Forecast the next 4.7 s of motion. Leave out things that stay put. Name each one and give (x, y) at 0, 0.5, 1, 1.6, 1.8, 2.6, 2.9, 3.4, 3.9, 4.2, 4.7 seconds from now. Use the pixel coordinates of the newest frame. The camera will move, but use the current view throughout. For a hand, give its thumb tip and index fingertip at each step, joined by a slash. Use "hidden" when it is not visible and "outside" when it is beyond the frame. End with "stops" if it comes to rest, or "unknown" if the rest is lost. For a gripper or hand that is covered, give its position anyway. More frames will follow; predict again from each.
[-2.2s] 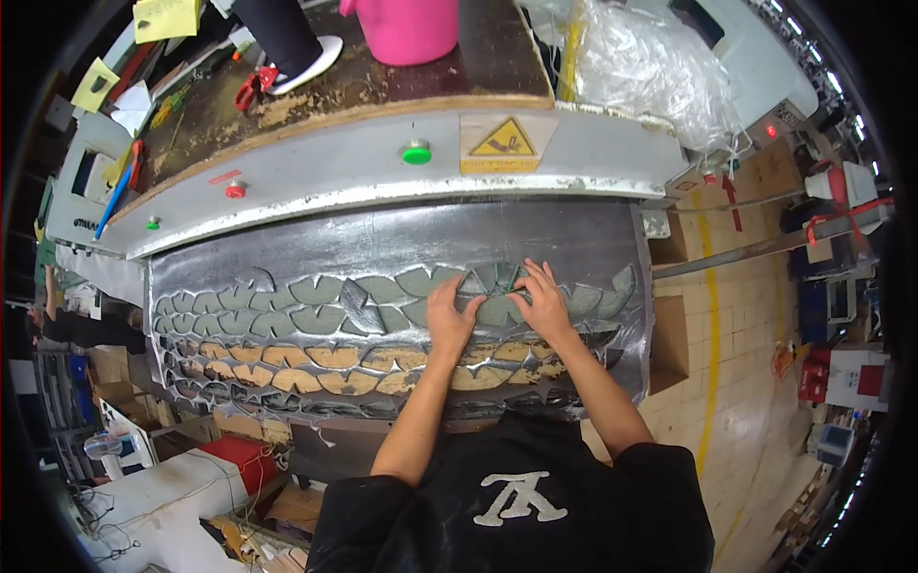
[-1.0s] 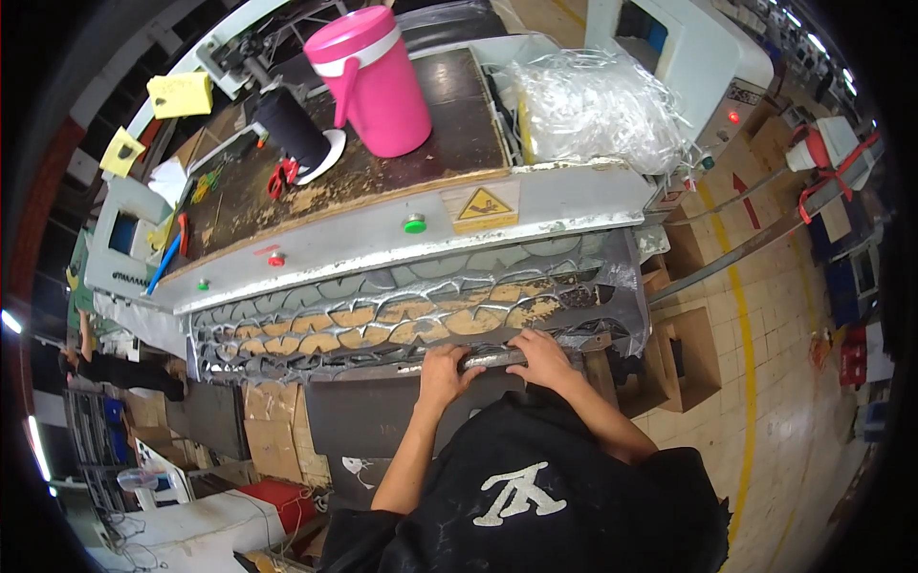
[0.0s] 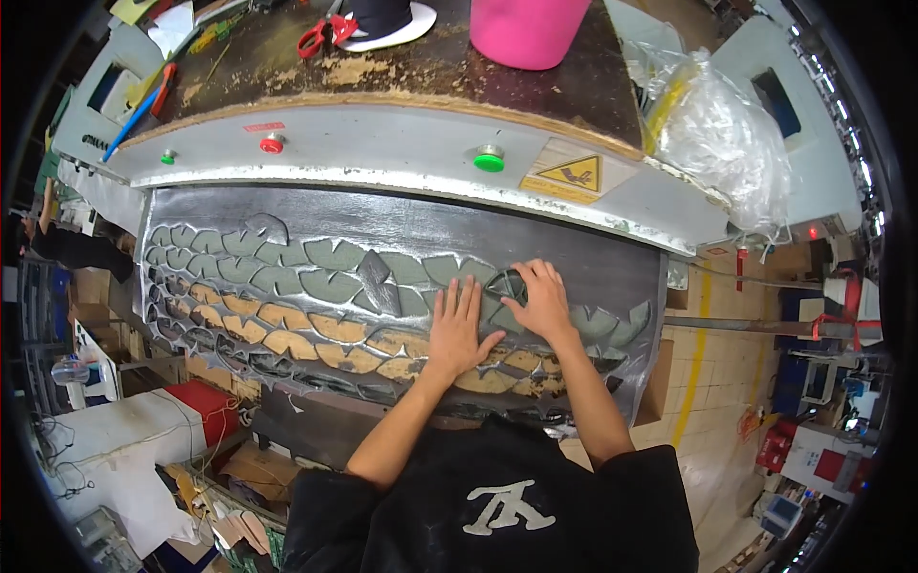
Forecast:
green metal cutting die: (511, 285) (547, 361) (569, 291) (569, 299) (568, 295) (585, 246) (585, 246) (585, 246) (585, 246) (562, 296) (599, 386)
sliding cutting board with silver sheet: (387, 298) (387, 298) (387, 298) (387, 298) (387, 298) (411, 283) (411, 270) (411, 271) (410, 291) (412, 322) (412, 322)
left hand: (503, 331)/(474, 282) (533, 358)/(526, 344) (535, 304)/(526, 271) (553, 313)/(539, 281) (556, 310)/(541, 279) (464, 156)/(426, 162) (521, 305)/(502, 304) (531, 376)/(513, 357) (520, 380)/(494, 374) (539, 301)/(535, 265) (586, 388)/(580, 363)
right hand: (509, 297)/(517, 262) (537, 371)/(538, 350) (576, 315)/(593, 299) (576, 317)/(596, 305) (576, 314)/(597, 303) (557, 397)/(562, 378) (579, 380)/(591, 353) (580, 383)/(603, 350) (588, 406)/(597, 379) (568, 309)/(574, 276) (583, 397)/(600, 378)

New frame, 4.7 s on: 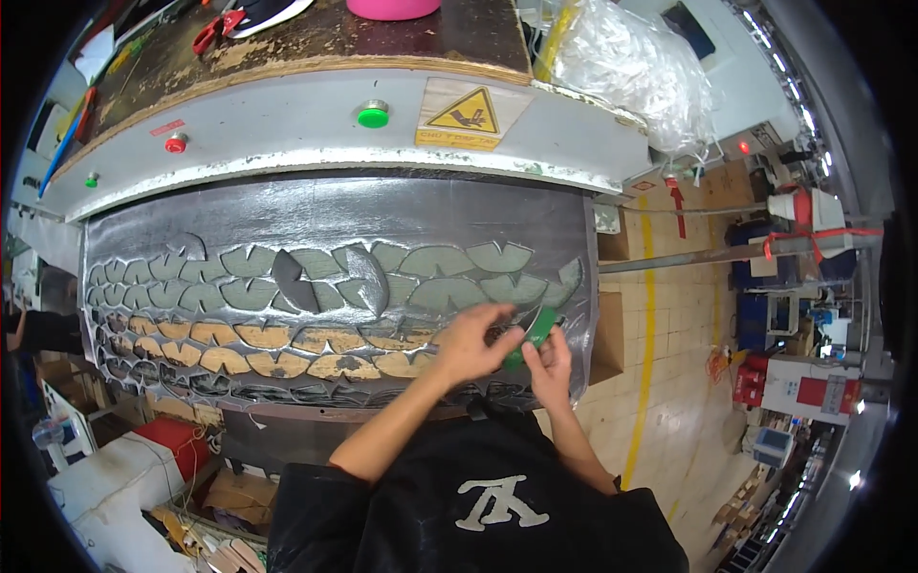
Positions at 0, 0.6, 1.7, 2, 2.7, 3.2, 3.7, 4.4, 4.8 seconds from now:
green metal cutting die: (535, 331) (543, 261) (555, 245) (556, 248) (558, 247) (557, 247) (559, 246) (558, 248) (581, 224)
left hand: (518, 332)/(509, 309) (460, 254)/(437, 225) (530, 271)/(523, 250) (532, 273)/(527, 252) (531, 274)/(525, 250) (529, 273)/(523, 249) (530, 271)/(527, 249) (532, 273)/(527, 248) (517, 264)/(498, 233)
right hand: (520, 344)/(534, 323) (551, 253)/(565, 252) (565, 256)/(572, 224) (565, 257)/(570, 229) (564, 258)/(576, 231) (565, 257)/(573, 229) (567, 257)/(575, 229) (571, 257)/(577, 229) (579, 273)/(596, 244)

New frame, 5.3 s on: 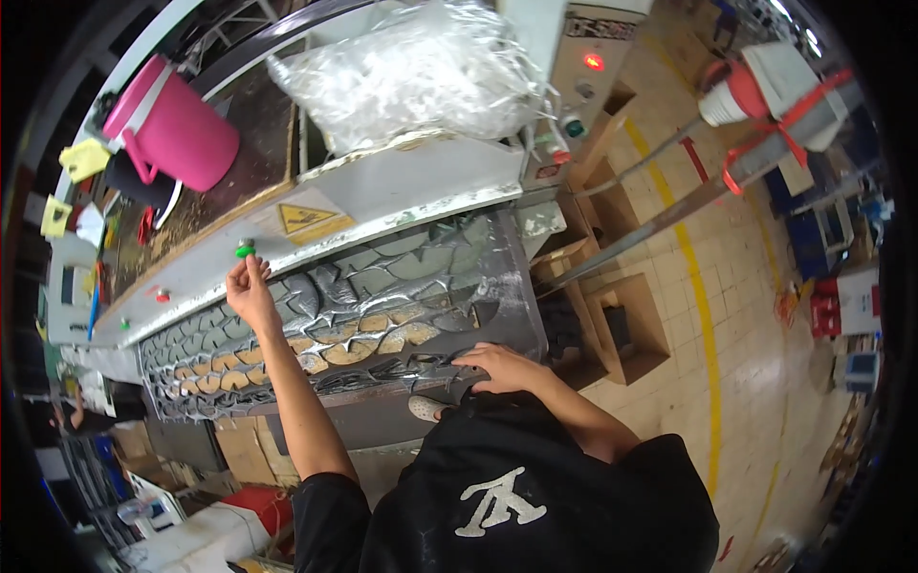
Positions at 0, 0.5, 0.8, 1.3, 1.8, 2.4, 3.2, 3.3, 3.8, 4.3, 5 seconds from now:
green metal cutting die: (464, 248) (464, 248) (464, 248) (492, 264) (486, 260) (483, 257) (469, 252) (469, 252) hidden hidden hidden
sliding cutting board with silver sheet: (344, 327) (349, 314) (345, 333) (351, 337) (351, 337) (351, 337) (351, 337) (335, 338) (336, 315) (331, 306) (322, 305)
left hand: (248, 257)/(247, 259) (272, 246)/(276, 253) (396, 273)/(390, 270) (485, 275)/(471, 246) (472, 280)/(463, 250) (464, 272)/(457, 242) (367, 287)/(330, 267) (290, 280)/(256, 274) (231, 249)/(233, 250) (255, 251)/(250, 266) (407, 362)/(387, 344)
right hand: (475, 390)/(453, 362) (465, 389)/(449, 352) (474, 407)/(458, 375) (497, 284)/(509, 268) (481, 285)/(484, 272) (469, 281)/(476, 268) (484, 339)/(488, 333) (460, 388)/(460, 375) (453, 379)/(440, 347) (443, 358)/(429, 328) (445, 355)/(438, 328)

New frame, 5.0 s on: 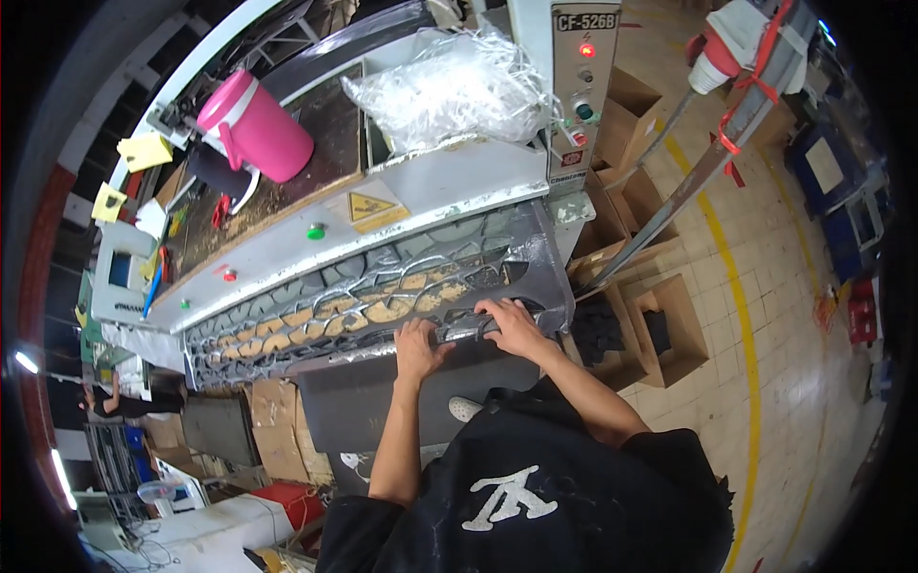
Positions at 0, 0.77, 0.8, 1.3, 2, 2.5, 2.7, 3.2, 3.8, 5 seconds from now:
green metal cutting die: hidden (514, 254) (515, 255) (505, 260) (515, 263) (460, 358) (435, 382) (426, 372) hidden (425, 373)
sliding cutting board with silver sheet: (376, 304) (393, 349) stops
stack of gray cut pieces: hidden hidden hidden hidden hidden hidden hidden (494, 383) (466, 356) (361, 395)
curved gray cut piece: (394, 311) (394, 311) (394, 311) (394, 311) (394, 311) (394, 311) (394, 311) (394, 311) (462, 328) hidden
left hand: (453, 346)/(435, 329) (521, 272)/(501, 245) (521, 272)/(501, 246) (508, 283)/(492, 256) (505, 284)/(500, 258) (487, 386)/(477, 353) (472, 410)/(473, 379) (433, 386)/(430, 365) (449, 342)/(443, 323) (342, 331)/(315, 317)
right hand: (487, 338)/(480, 312) (533, 269)/(519, 229) (532, 270)/(520, 229) (526, 269)/(501, 247) (539, 277)/(519, 251) (466, 364)/(468, 328) (444, 389)/(441, 355) (506, 356)/(489, 346) (496, 317)/(459, 319) (375, 382)/(362, 367)

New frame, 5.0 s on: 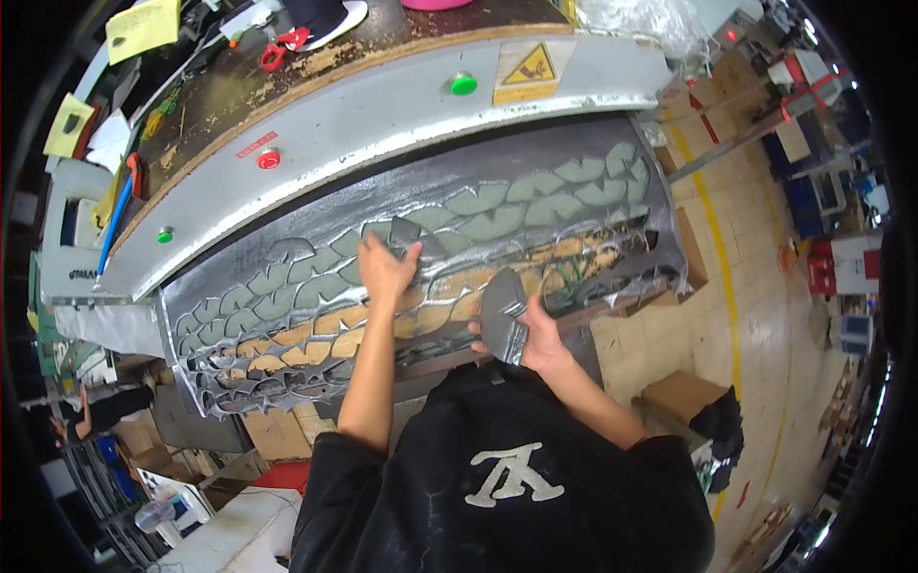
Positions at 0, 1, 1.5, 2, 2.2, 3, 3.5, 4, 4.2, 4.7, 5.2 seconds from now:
stack of gray cut pieces: (503, 315) (432, 327) (341, 316) (361, 356) (356, 375) (357, 349) (162, 139) (185, 130) (179, 133) (183, 130) (204, 129)
left hand: (415, 247)/(370, 233) (292, 262)/(285, 245) (285, 265)/(281, 250) (298, 287)/(286, 258) (295, 290)/(282, 261) (315, 345)/(315, 302) (156, 152)/(146, 130) (183, 146)/(176, 107) (182, 147)/(173, 108) (181, 141)/(176, 107) (182, 133)/(189, 128)
right hand: (538, 288)/(491, 279) (425, 333)/(418, 305) (332, 306)/(345, 278) (359, 365)/(363, 339) (348, 380)/(364, 359) (340, 356)/(349, 321) (187, 139)/(173, 107) (196, 146)/(193, 102) (186, 149)/(177, 104) (186, 155)/(182, 107) (214, 111)/(233, 99)

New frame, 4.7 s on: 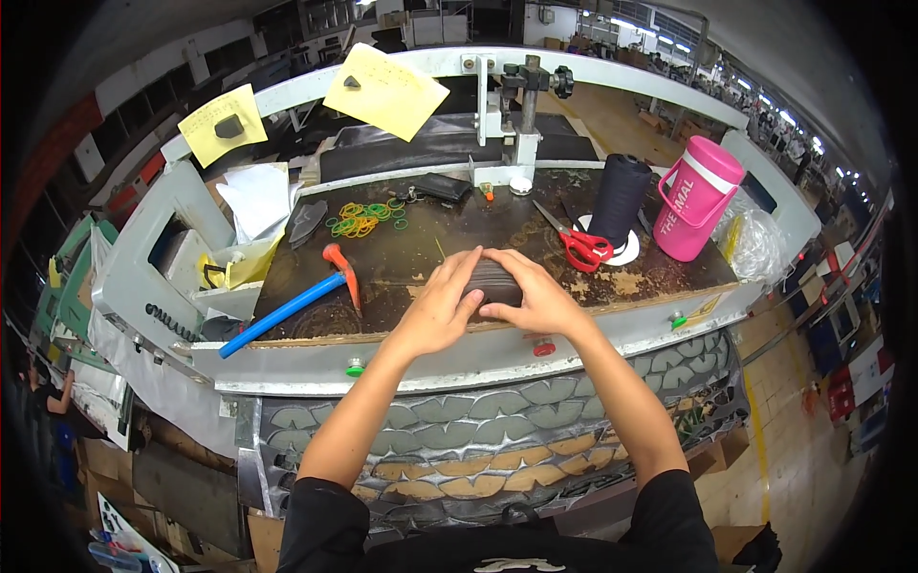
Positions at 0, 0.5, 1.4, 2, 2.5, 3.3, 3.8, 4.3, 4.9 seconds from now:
green metal cutting die: (686, 424) (686, 424) (686, 424) (686, 424) (686, 424) (686, 424) (686, 424) (678, 418) (582, 400)
sliding cutting board with silver sheet: (495, 444) (495, 444) (495, 444) (495, 444) (495, 444) (495, 444) (495, 444) (516, 427) (501, 433)
left hand: (478, 293)/(479, 248) (467, 278)/(462, 272) (493, 308)/(477, 236) (474, 321)/(491, 249) (480, 338)/(473, 282) (534, 498)/(526, 497) (595, 487)/(583, 490) (548, 506)/(524, 502) (517, 505)/(514, 497)
right hand: (483, 312)/(485, 254) (512, 275)/(522, 269) (511, 317)/(505, 244) (518, 315)/(501, 238) (520, 340)/(528, 269) (509, 503)/(508, 477) (615, 480)/(621, 445) (659, 424)/(686, 403) (578, 416)/(590, 392)

